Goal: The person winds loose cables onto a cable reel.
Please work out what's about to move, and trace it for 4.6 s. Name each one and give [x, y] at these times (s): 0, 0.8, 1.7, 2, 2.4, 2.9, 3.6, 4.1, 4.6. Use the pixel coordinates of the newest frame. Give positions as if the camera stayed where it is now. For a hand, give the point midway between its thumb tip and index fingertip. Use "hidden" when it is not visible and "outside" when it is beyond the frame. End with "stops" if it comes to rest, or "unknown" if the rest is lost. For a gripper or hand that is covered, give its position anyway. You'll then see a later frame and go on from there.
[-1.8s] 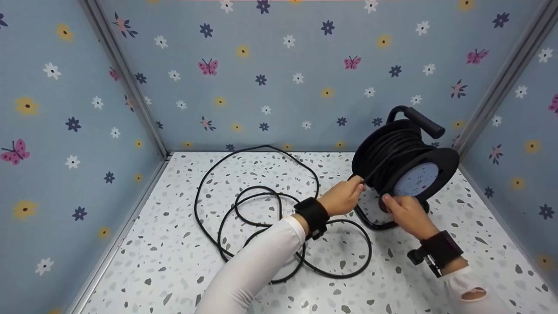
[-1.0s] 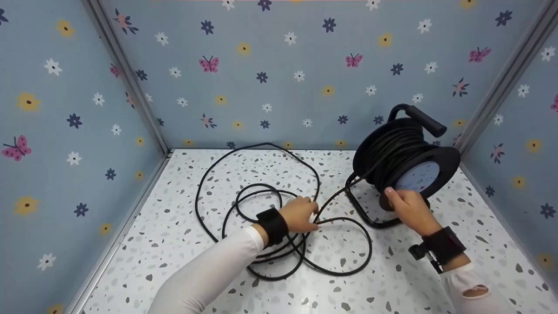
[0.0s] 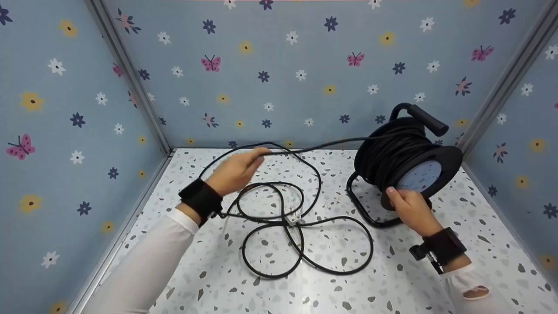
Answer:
black power cable with white plug: [282, 208] [282, 207] [282, 209] [282, 209] [288, 208] [280, 193] [282, 205] [282, 204] [287, 222]
left hand: [264, 154] [222, 156] [231, 203] [249, 205] [276, 200] [296, 199] [336, 188] [343, 190] [291, 204]
right hand: [386, 194] [386, 195] [390, 186] [401, 173] [428, 156] [443, 154] [450, 171] [446, 176] [446, 177]

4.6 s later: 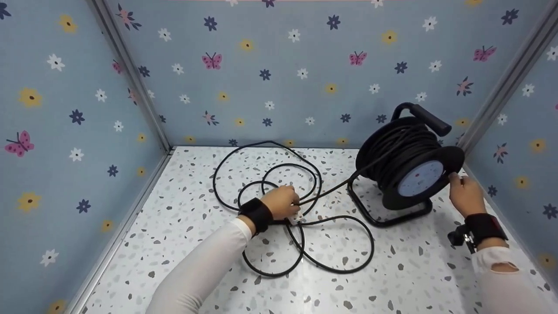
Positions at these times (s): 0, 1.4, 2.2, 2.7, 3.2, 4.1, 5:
black power cable with white plug: [288, 221] [284, 209] [286, 212] [287, 219] [283, 190] [284, 205] [284, 206]
left hand: [292, 203] [244, 159] [282, 185] [302, 189] [326, 184] [360, 178] [326, 245]
right hand: [447, 177] [440, 180] [419, 197] [401, 202] [391, 209] [386, 196] [387, 195]

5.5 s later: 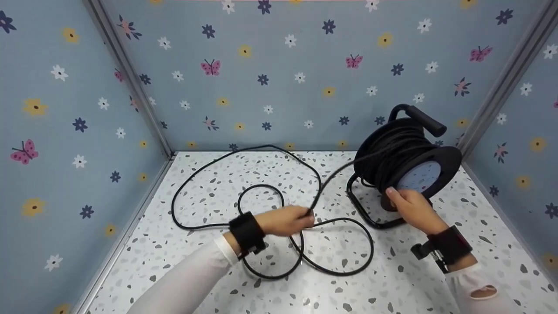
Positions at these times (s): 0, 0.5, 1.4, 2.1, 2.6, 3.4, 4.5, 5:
left hand: [304, 220] [220, 154] [212, 170] [258, 187] [282, 191] [313, 203] [357, 189] [338, 202]
right hand: [386, 194] [386, 195] [386, 192] [414, 163] [435, 156] [452, 161] [440, 182] [440, 184]

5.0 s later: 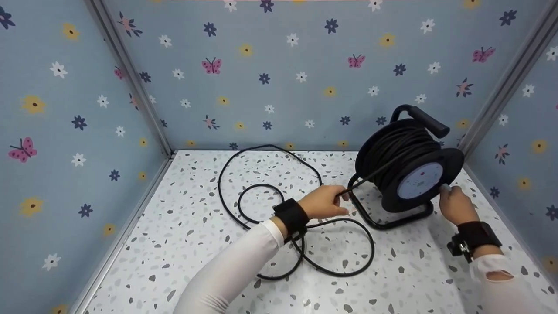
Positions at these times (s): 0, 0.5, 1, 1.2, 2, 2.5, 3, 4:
black power cable with white plug: [282, 197] [284, 213] [284, 208] [284, 210] [284, 212] [284, 212] [285, 214] [298, 229]
left hand: [339, 202] [274, 188] [216, 135] [219, 151] [239, 197] [250, 195] [271, 204] [317, 197]
right hand: [441, 185] [441, 185] [440, 185] [438, 186] [418, 201] [406, 206] [393, 203] [387, 199]

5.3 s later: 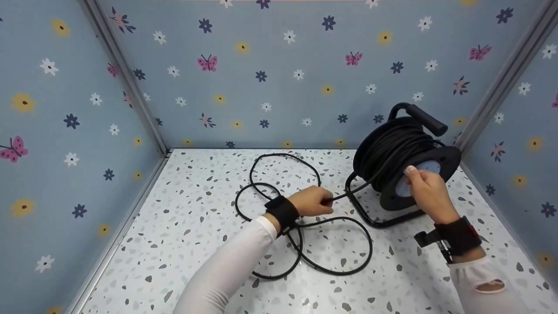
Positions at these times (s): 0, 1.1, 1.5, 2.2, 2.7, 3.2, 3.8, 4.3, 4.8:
black power cable with white plug: [298, 225] [279, 210] [279, 211] [279, 215] [283, 220] [288, 223] [295, 226] [298, 230] [284, 222]
left hand: [321, 205] [218, 121] [214, 138] [227, 175] [241, 191] [269, 202] [294, 199] [322, 193] [342, 189]
right hand: [400, 173] [399, 174] [401, 172] [421, 159] [442, 156] [452, 159] [449, 172] [434, 187] [418, 198]

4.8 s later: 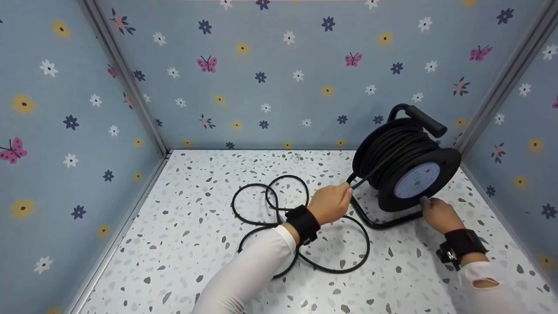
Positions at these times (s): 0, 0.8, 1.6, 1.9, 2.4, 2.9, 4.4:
black power cable with white plug: [283, 223] [296, 239] [285, 224] [282, 221] [270, 226] [271, 226] [278, 226]
left hand: [341, 190] [342, 192] [257, 160] [237, 121] [225, 136] [210, 173] [277, 199]
right hand: [417, 199] [405, 204] [403, 203] [403, 202] [403, 200] [403, 199] [384, 200]

